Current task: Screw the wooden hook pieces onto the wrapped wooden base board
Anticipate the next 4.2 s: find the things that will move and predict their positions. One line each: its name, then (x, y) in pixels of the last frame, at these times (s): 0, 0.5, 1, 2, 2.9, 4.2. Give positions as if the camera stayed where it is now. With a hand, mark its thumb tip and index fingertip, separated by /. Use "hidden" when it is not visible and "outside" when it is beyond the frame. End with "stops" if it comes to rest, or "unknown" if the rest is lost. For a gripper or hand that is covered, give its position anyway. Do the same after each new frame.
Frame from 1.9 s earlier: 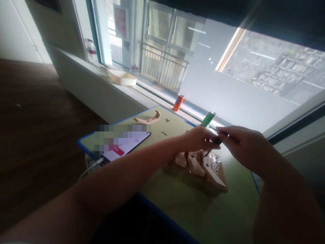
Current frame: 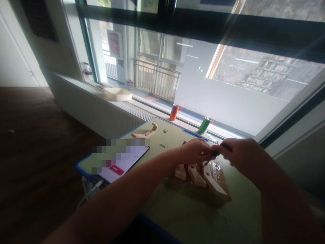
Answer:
black-handled screwdriver: (215, 153) (214, 153) (216, 152) (248, 179) (251, 165) (252, 168)
small metal screw: (162, 146) (162, 146) (175, 150) (217, 163) (212, 172) (211, 174)
left hand: (216, 162)/(214, 159) (215, 158)/(216, 152) (162, 147)/(166, 145) (214, 166)/(213, 164) (209, 173)/(213, 173) (213, 174)/(215, 175)
right hand: (215, 146)/(221, 155) (212, 144)/(220, 152) (212, 145)/(215, 140) (242, 160)/(251, 170) (247, 151)/(257, 161) (248, 154)/(257, 162)

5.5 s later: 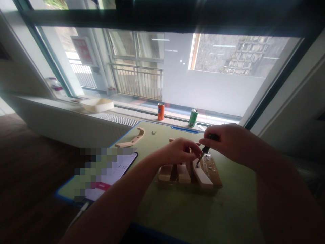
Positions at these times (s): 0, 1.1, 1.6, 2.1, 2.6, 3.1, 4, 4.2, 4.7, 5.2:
left hand: (195, 158)/(202, 155) (202, 161)/(204, 157) (203, 157)/(205, 154) (204, 156)/(204, 149) (205, 160)/(206, 149) (203, 158)/(206, 157) (204, 160)/(208, 155) (203, 159)/(205, 153) (202, 157)/(203, 156) (200, 156)/(202, 157)
right hand: (203, 143)/(210, 145) (202, 144)/(209, 147) (202, 136)/(204, 143) (199, 139)/(199, 140) (207, 141)/(203, 137) (202, 141)/(201, 138) (204, 144)/(208, 146) (199, 136)/(213, 141) (199, 138)/(206, 138) (201, 143)/(202, 142)

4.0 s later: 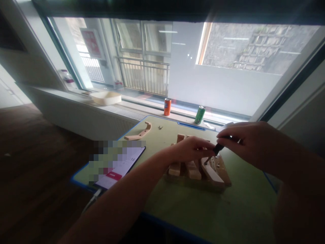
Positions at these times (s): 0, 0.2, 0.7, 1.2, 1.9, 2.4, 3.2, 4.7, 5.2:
black-handled screwdriver: (217, 149) (212, 145) (214, 147) (214, 146) (214, 148) (210, 147) (215, 149) (210, 149) (238, 136)
left hand: (215, 157)/(218, 153) (214, 156)/(215, 151) (213, 154)/(212, 153) (210, 153)/(212, 154) (212, 156)/(210, 150) (210, 154)/(211, 154) (212, 156)/(212, 151) (209, 161)/(213, 153) (200, 140)/(204, 140)
right hand: (217, 141)/(220, 143) (212, 132)/(225, 139) (212, 134)/(217, 135) (214, 140)/(214, 139) (210, 136)/(222, 142) (214, 142)/(216, 145) (209, 136)/(221, 142) (201, 138)/(216, 142) (252, 136)/(243, 139)

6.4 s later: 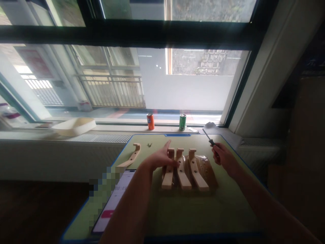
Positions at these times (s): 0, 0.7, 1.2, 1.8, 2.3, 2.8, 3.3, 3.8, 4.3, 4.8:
black-handled screwdriver: (211, 142) (185, 158) (184, 158) (183, 158) (183, 154) (183, 152) (184, 152) (182, 151) (188, 137) (213, 115)
left hand: (177, 164)/(173, 142) (179, 166)/(180, 151) (180, 166)/(181, 152) (180, 165)/(181, 153) (178, 165)/(180, 155) (178, 163)/(181, 153) (178, 164)/(180, 156) (179, 163)/(180, 157) (156, 147)/(159, 139) (155, 151)/(157, 150)
right hand: (214, 145)/(213, 147) (184, 154)/(184, 157) (184, 151)/(184, 154) (179, 151)/(178, 147) (180, 144)/(191, 150) (180, 142)/(189, 147) (185, 140)/(192, 146) (180, 144)/(177, 140) (188, 131)/(196, 136) (224, 117)/(220, 113)

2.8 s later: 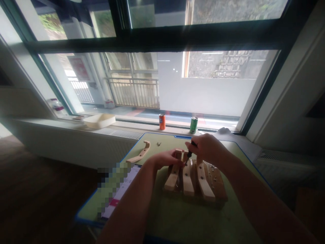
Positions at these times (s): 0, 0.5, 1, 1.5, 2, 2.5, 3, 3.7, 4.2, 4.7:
black-handled screwdriver: (189, 154) (191, 154) (189, 153) (197, 139) (226, 118) (227, 153) (225, 153) (222, 156) (234, 146) (223, 153)
curved wooden hook piece: (141, 155) (141, 155) (141, 155) (141, 155) (141, 155) (141, 155) (141, 155) (140, 151) (213, 150) (219, 175)
left hand: (184, 165)/(188, 156) (184, 166)/(187, 159) (185, 165)/(186, 159) (164, 146)/(168, 138) (163, 150)/(165, 149) (167, 149)/(167, 147) (157, 148)/(159, 144) (150, 148)/(147, 151) (218, 154)/(212, 151) (210, 153)/(206, 154)
right hand: (188, 143)/(197, 150) (193, 142)/(201, 149) (187, 146)/(185, 141) (197, 133)/(205, 139) (239, 121)/(235, 116) (232, 154)/(232, 153) (231, 154)/(230, 153) (226, 160)/(225, 155) (228, 150)/(224, 152) (217, 159)/(216, 159)

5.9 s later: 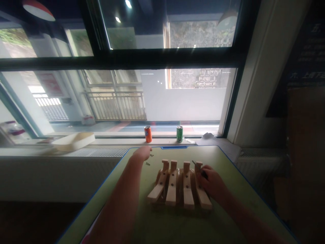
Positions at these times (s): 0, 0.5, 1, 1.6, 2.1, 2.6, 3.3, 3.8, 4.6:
black-handled screwdriver: (202, 171) (208, 165) (214, 164) (208, 165) (203, 168) (202, 169) (202, 170) (202, 170) (221, 156)
small metal screw: (152, 155) (152, 156) (192, 163) (193, 172) hidden hidden hidden hidden hidden
left hand: (149, 155)/(152, 153) (156, 158)/(154, 159) (190, 164)/(191, 165) (192, 176)/(197, 176) (189, 189)/(202, 191) (189, 188)/(201, 193) (189, 189)/(200, 193) stops
right hand: (198, 174)/(200, 181) (204, 167)/(208, 175) (206, 169)/(205, 163) (203, 169)/(202, 171) (200, 173)/(200, 178) (199, 173)/(201, 178) (197, 175)/(197, 178) (200, 176)/(198, 177) (223, 158)/(217, 153)

